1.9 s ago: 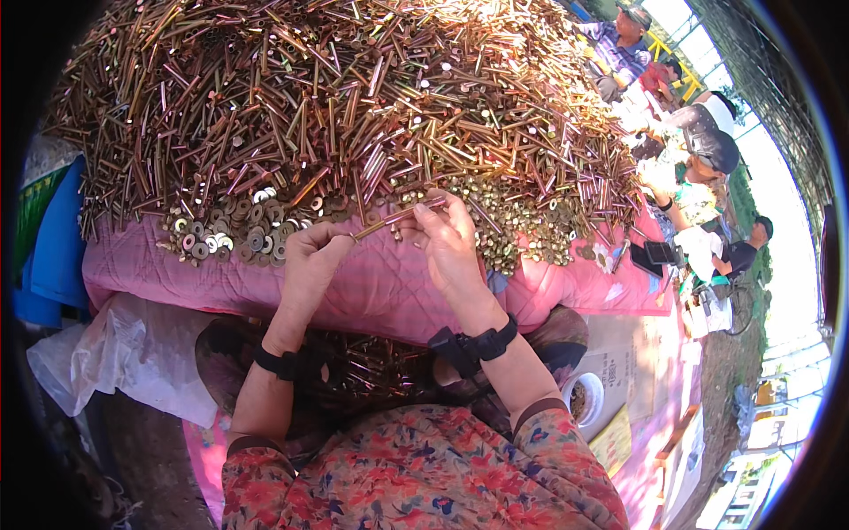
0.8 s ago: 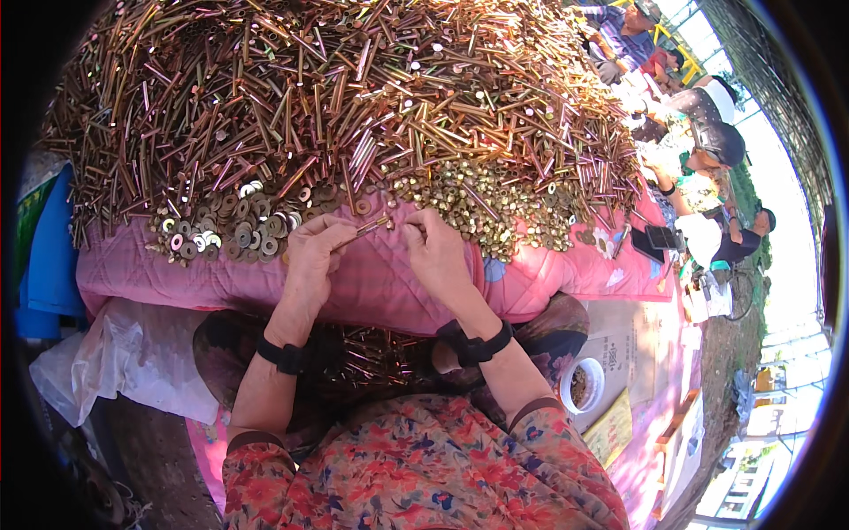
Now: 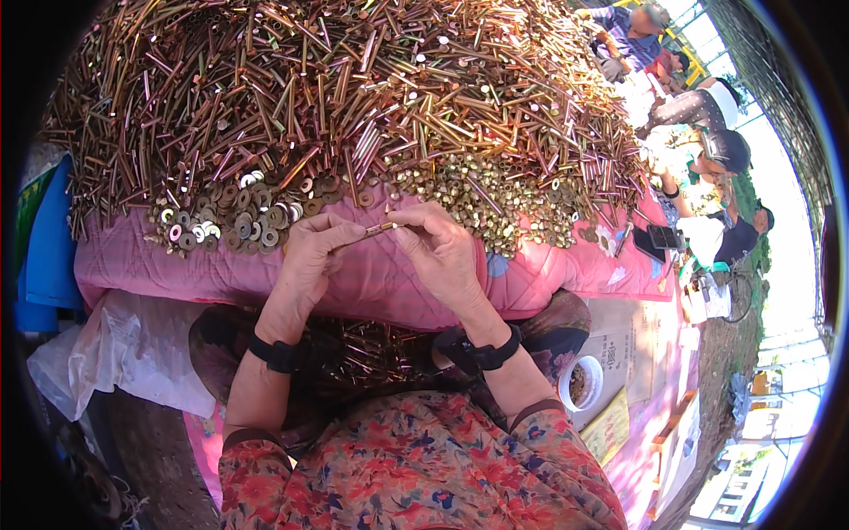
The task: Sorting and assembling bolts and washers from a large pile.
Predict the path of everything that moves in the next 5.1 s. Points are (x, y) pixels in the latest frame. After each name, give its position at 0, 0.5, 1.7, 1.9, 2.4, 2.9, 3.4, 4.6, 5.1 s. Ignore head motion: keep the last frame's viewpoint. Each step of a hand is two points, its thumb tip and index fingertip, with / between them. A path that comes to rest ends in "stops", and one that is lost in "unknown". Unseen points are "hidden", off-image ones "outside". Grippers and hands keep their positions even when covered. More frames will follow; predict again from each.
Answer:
long brass-coloured bolt: (366, 233) (369, 237) (368, 247) (369, 247) (380, 269) hidden hidden hidden hidden
copper-coloured metal sleeve: (371, 231) (376, 234) (376, 246) (377, 246) (385, 270) hidden hidden hidden hidden
small brass cone nut: (394, 225) (399, 225) (396, 244) (395, 244) hidden hidden hidden hidden hidden
copper-coloured metal sleeve: (484, 195) (484, 195) (484, 195) (484, 195) (484, 195) (484, 195) (484, 195) (484, 195) (450, 192)
left hand: (359, 229)/(351, 233) (362, 232)/(354, 237) (360, 246)/(355, 244) (361, 243)/(356, 243) (371, 266)/(368, 265) (322, 176)/(318, 166) (347, 207)/(358, 182) (350, 214)/(350, 217) (345, 211)/(343, 214)
right hand: (400, 232)/(396, 217) (401, 230)/(399, 217) (396, 234)/(399, 242) (392, 236)/(396, 246) (391, 233)/(395, 259) (352, 204)/(367, 194) (380, 197)/(377, 203) (366, 220)/(362, 222) (455, 185)/(462, 175)

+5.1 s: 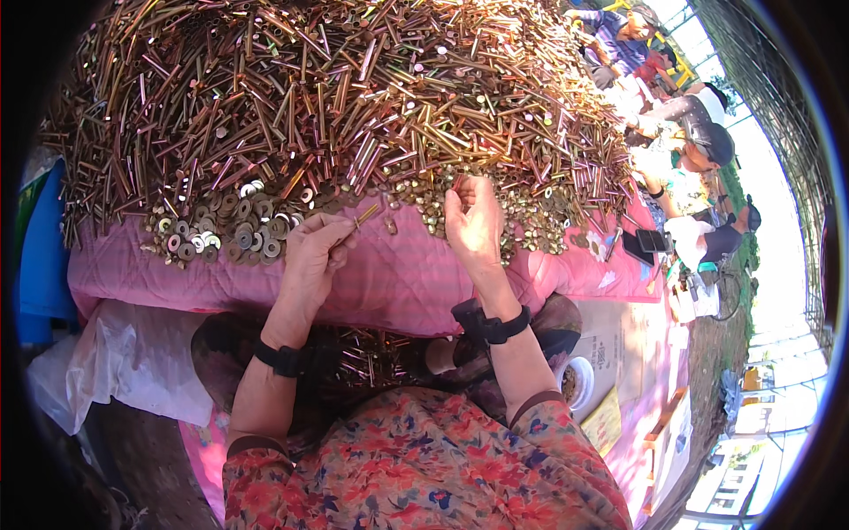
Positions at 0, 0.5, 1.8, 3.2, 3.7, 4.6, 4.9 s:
long brass-coloured bolt: (358, 221) (365, 227) (351, 241) (362, 254) hidden hidden hidden
copper-coloured metal sleeve: (447, 202) (413, 201) (350, 241) (367, 253) hidden hidden hidden
small brass cone nut: hidden hidden (389, 221) (386, 247) hidden hidden hidden
long brass-coloured bolt: hidden hidden hidden hidden hidden (365, 209) (345, 215)
left hand: (347, 221)/(344, 225) (353, 231)/(351, 229) (346, 233)/(348, 236) (355, 252)/(352, 254) (380, 279)/(383, 280) (354, 209)/(359, 208) (347, 224)/(347, 216)
right hand: (453, 194)/(460, 185) (420, 199)/(415, 196) (395, 225)/(388, 214) (382, 247)/(392, 195) (410, 188)/(422, 165) (348, 234)/(366, 220) (346, 267)/(353, 243)

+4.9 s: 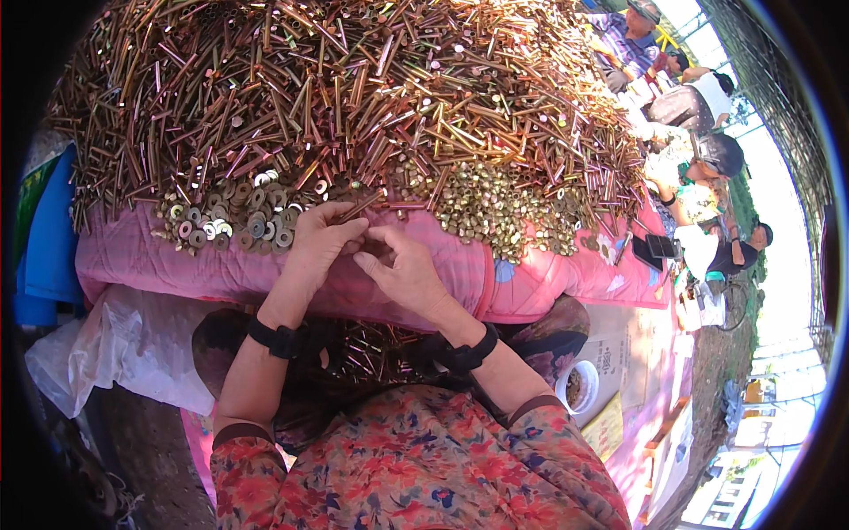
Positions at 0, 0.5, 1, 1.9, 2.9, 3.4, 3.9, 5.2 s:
long brass-coloured bolt: (358, 208) (317, 194) (308, 189) (326, 208) (350, 227) (362, 220) (357, 230) (361, 238)
copper-coloured metal sleeve: (405, 205) (405, 205) (405, 205) (383, 206) (384, 211) (370, 216) (368, 226) (370, 235)
long brass-coloured bolt: (373, 246) (348, 232) stops
left hand: (361, 217)/(360, 209) (318, 176)/(324, 177) (305, 189)/(311, 186) (321, 203)/(317, 207) (356, 210)/(358, 207) (354, 219)/(351, 216) (350, 224)/(347, 224) (353, 225)/(345, 234)
right hand: (357, 260)/(365, 236) (372, 217)/(377, 204) (339, 225)/(347, 214) (400, 210)/(402, 198) (389, 206)/(400, 187) (400, 219)/(403, 203) (396, 221)/(391, 211) (389, 228)/(394, 199)

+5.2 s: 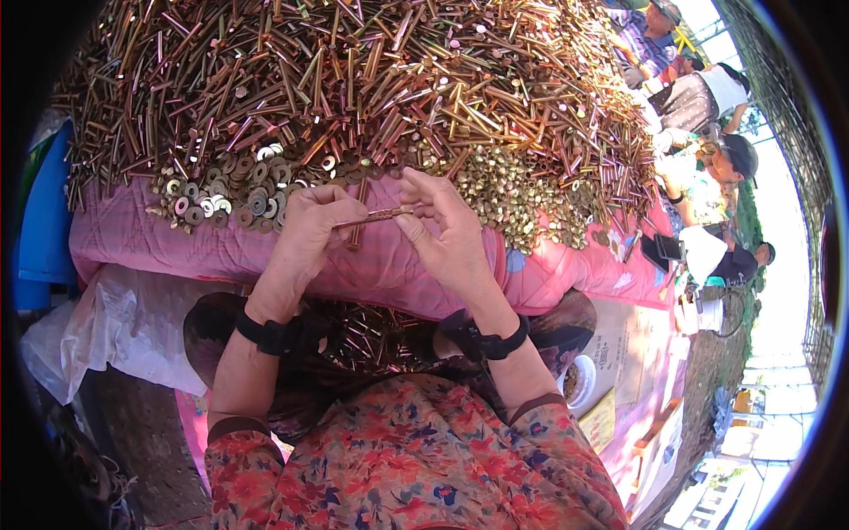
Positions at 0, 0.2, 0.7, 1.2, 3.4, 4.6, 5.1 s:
long brass-coloured bolt: (358, 215) (358, 215) (358, 215) (362, 203) (385, 185) (223, 170) (253, 166)
handful of flat metal washers: hidden hidden hidden hidden hidden (286, 183) (314, 178)
left hand: (362, 205)/(352, 214) (368, 210)/(356, 219) (374, 216)/(367, 221) (375, 220)/(362, 211) (348, 186)/(343, 204) (207, 151)/(224, 151) (232, 144)/(252, 146)
right hand: (401, 209)/(407, 179) (401, 219)/(412, 177) (408, 224)/(427, 167) (431, 182)/(440, 171) (389, 184)/(393, 181) (257, 219)/(253, 186) (279, 210)/(274, 192)

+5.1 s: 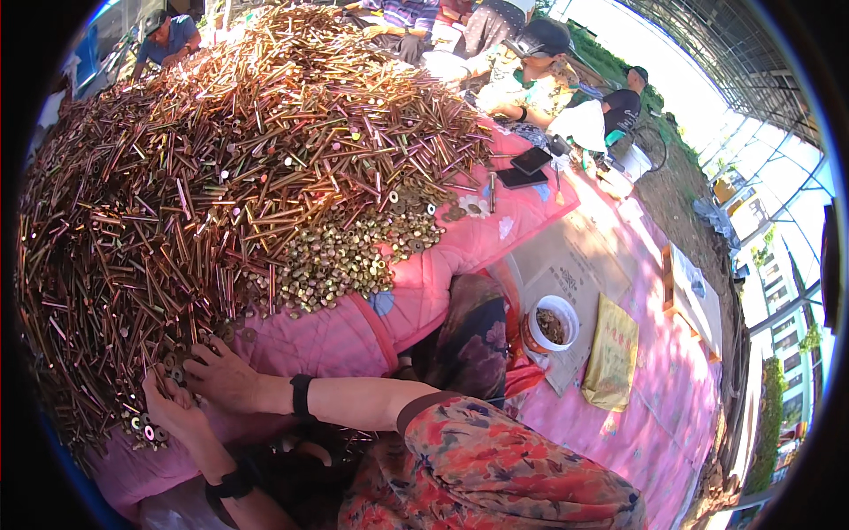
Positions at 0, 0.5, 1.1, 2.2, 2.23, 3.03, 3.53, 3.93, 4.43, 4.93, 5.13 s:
long brass-coloured bolt: (162, 382) (163, 383) (179, 354) (216, 334) (216, 334) (243, 337) (258, 350) (242, 339) (251, 347) (256, 352) (255, 354)
copper-coloured metal sleeve: hidden hidden hidden (258, 284) (259, 283) (267, 316) (262, 342) (245, 328) (253, 341) (256, 352) (255, 354)
small brass cone nut: hidden hidden hidden hidden hidden hidden hidden hidden (283, 312) (268, 323) (268, 326)
handful of flat metal washers: (194, 367) (203, 359) (218, 362) (219, 374) stops
left hand: (144, 372)/(157, 363) (146, 372)/(157, 364) (172, 358)/(179, 357) (210, 337)/(219, 343) (211, 337)/(220, 342) (237, 346)/(241, 342) (251, 330)/(262, 329) (239, 334)/(240, 332) (242, 342)/(247, 344) (249, 346)/(252, 354) (249, 348)/(252, 355)
right hand: (205, 393)/(194, 383) (222, 361)/(213, 348) (250, 353)/(238, 335) (261, 286)/(265, 277) (265, 287)/(269, 277) (288, 309)/(277, 302) (262, 335)/(262, 329) (305, 319)/(299, 304) (294, 317)/(293, 308) (271, 321)/(266, 312) (273, 328)/(268, 320)

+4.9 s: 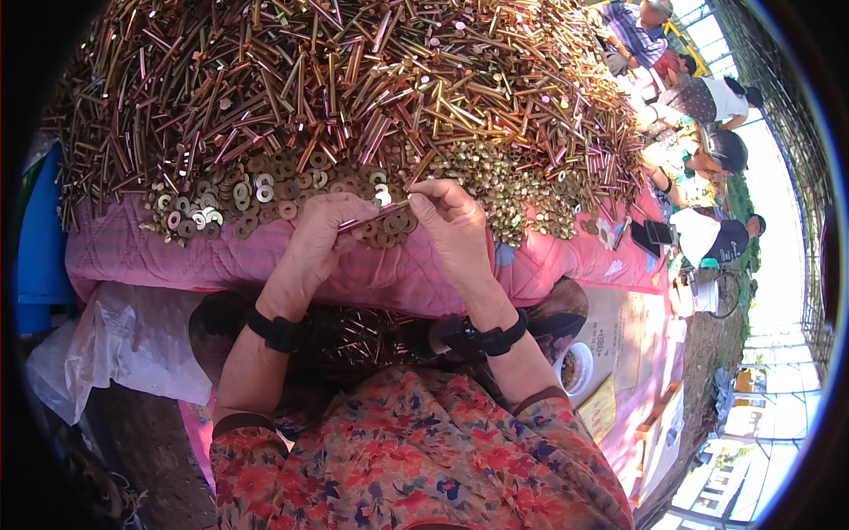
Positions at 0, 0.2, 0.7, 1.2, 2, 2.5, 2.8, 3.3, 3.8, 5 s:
copper-coloured metal sleeve: (373, 216) (370, 218) (381, 217) (380, 218) (385, 228) hidden hidden hidden hidden hidden
small brass cone nut: (410, 199) (407, 202) (406, 209) (398, 218) (399, 228) hidden hidden hidden hidden hidden
long brass-coloured bolt: hidden hidden hidden hidden hidden hidden hidden hidden (301, 157) (362, 209)
left hand: (368, 206)/(364, 215) (367, 208)/(364, 216) (367, 214)/(367, 215) (364, 220)/(363, 221) (374, 229)/(371, 228) (287, 152)/(283, 136) (272, 149)/(268, 129) (283, 164)/(280, 154) (288, 171)/(305, 147) (356, 205)/(361, 205)
right hand: (417, 200)/(415, 188) (411, 207)/(410, 196) (408, 212)/(408, 206) (400, 225)/(404, 186) (407, 223)/(423, 168) (410, 218)/(414, 200) (411, 227)/(415, 207) (411, 226)/(414, 209) (387, 212)/(388, 192) (395, 197)/(397, 187)

